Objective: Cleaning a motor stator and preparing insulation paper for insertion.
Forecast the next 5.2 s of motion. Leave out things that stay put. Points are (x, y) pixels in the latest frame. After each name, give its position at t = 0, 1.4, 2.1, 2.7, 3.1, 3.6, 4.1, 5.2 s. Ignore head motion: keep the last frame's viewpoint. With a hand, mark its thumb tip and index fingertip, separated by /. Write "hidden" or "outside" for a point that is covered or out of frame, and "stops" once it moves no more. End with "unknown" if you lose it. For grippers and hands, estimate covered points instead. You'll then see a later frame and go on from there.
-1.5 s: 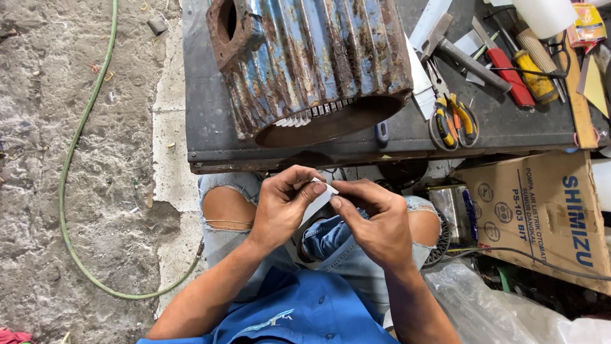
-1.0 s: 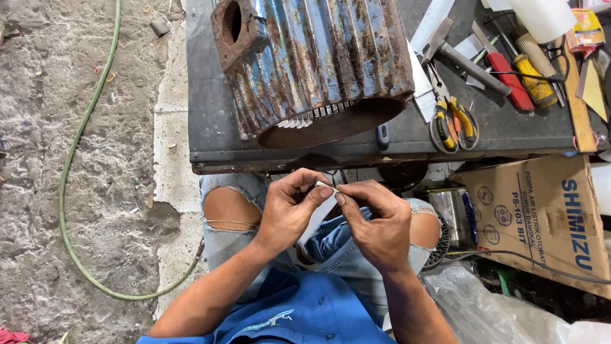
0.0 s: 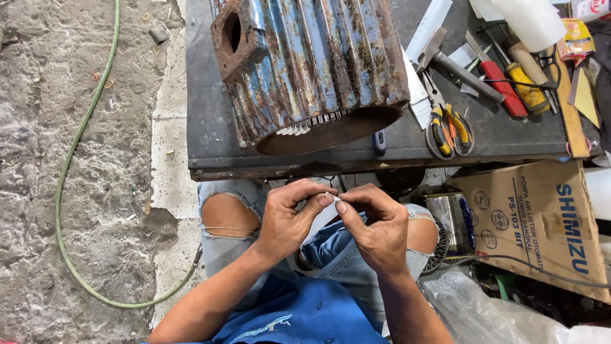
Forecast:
white insulation paper strip: (323, 216) (337, 215) (331, 209) (328, 208) (323, 217) (326, 215) (328, 215) (325, 242)
left hand: (335, 193)/(338, 190) (328, 207)/(325, 182) (331, 199)/(336, 197) (332, 196)/(335, 194) (335, 198)/(336, 193) (335, 197)/(338, 195) (337, 200)/(337, 194) (338, 204)/(347, 207)
right hand: (338, 204)/(339, 198) (351, 211)/(348, 210) (344, 204)/(337, 202) (338, 208)/(335, 201) (337, 206)/(332, 201) (341, 208)/(336, 203) (343, 214)/(342, 201) (358, 212)/(356, 219)

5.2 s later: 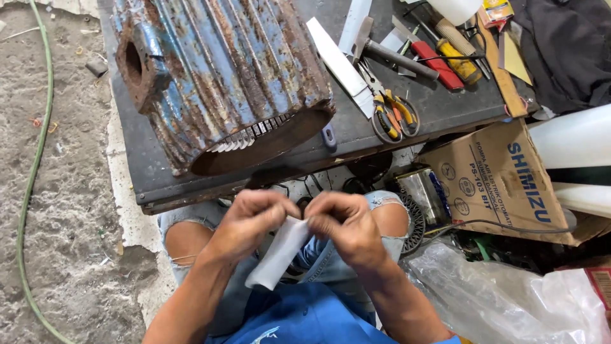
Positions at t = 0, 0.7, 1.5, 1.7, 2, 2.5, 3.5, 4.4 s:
white insulation paper strip: (280, 251) (222, 215) (215, 212) (216, 217) (219, 220) (215, 226) (219, 214) (222, 223)
yellow-handled long-nose pliers: (384, 100) (380, 98) (393, 160) (344, 191) (334, 197) (332, 202) stops
left hand: (287, 210)/(298, 211) (273, 189)/(275, 175) (270, 203)/(273, 194) (274, 206)/(276, 197) (284, 210)/(283, 203) (282, 212)/(278, 203) (288, 213)/(289, 206) (284, 215)/(283, 217)
right hand: (307, 214)/(307, 221) (371, 112)/(389, 99) (363, 163)/(361, 159) (336, 187)/(324, 171) (337, 188)/(318, 172) (339, 196)/(324, 186) (336, 201)/(323, 192) (334, 205)/(323, 196)

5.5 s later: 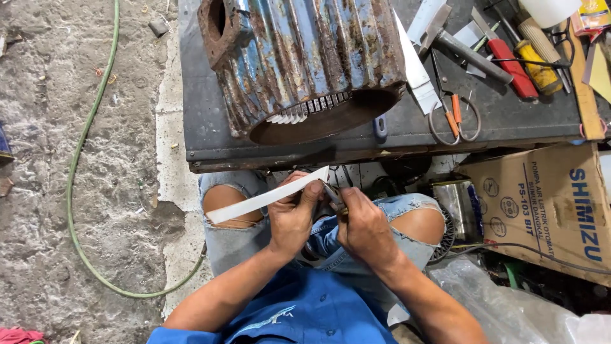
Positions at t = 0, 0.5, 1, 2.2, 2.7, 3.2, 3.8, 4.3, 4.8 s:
white insulation paper strip: (268, 198) (263, 180) (352, 195) (270, 180) (264, 187) (264, 191) (268, 194) stops
yellow-handled long-nose pliers: (342, 208) (356, 208) (424, 183) (376, 198) (374, 202) (372, 204) (370, 205) (368, 205) (366, 209)
left hand: (320, 181)/(324, 192) (316, 187)/(315, 199) (317, 268)/(332, 215) (330, 196)/(331, 187) (329, 198)/(327, 190) (331, 204)/(330, 197) (329, 199)/(329, 197) (331, 203)/(331, 199) (330, 200)/(327, 206)
right hand: (339, 206)/(335, 196) (344, 206)/(343, 196) (372, 186)/(386, 173) (374, 198)/(361, 174) (376, 200)/(368, 195) (375, 203)/(366, 194) (373, 202)/(364, 194) (371, 206)/(362, 197) (368, 210)/(357, 201)

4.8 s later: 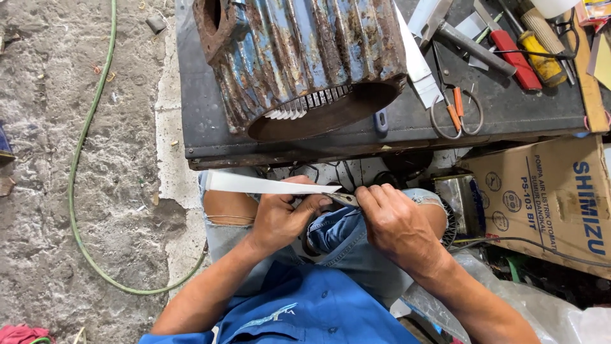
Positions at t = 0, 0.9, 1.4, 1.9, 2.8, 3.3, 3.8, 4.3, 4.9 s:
white insulation paper strip: (271, 186) (276, 194) (259, 188) (281, 172) (316, 208) (311, 212) (353, 190) (337, 177) (331, 178)
yellow-handled long-nose pliers: (367, 204) (347, 207) (441, 155) (456, 77) stops
left hand: (331, 195)/(328, 200) (325, 181)/(331, 184) (301, 176)/(315, 172) (319, 200)/(327, 219) (332, 218)/(332, 219) (294, 217)/(293, 218) (342, 193)/(343, 182) (338, 178)/(338, 170) (325, 182)/(332, 184)
right hand: (369, 204)/(358, 195) (347, 208)/(343, 194) (417, 148)/(424, 141) (340, 211)/(322, 197) (333, 213)/(334, 220) (341, 215)/(348, 187) (364, 183)/(365, 172) (346, 173)/(338, 164) (336, 181)/(335, 189)

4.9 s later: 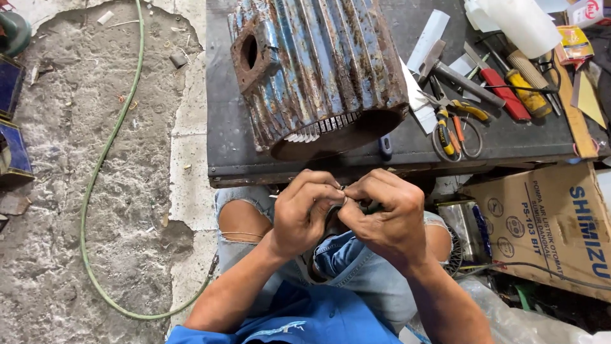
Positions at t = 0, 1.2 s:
left hand: (337, 192)/(343, 194) (335, 193)/(324, 194)
right hand: (346, 193)/(345, 199) (339, 204)/(357, 192)

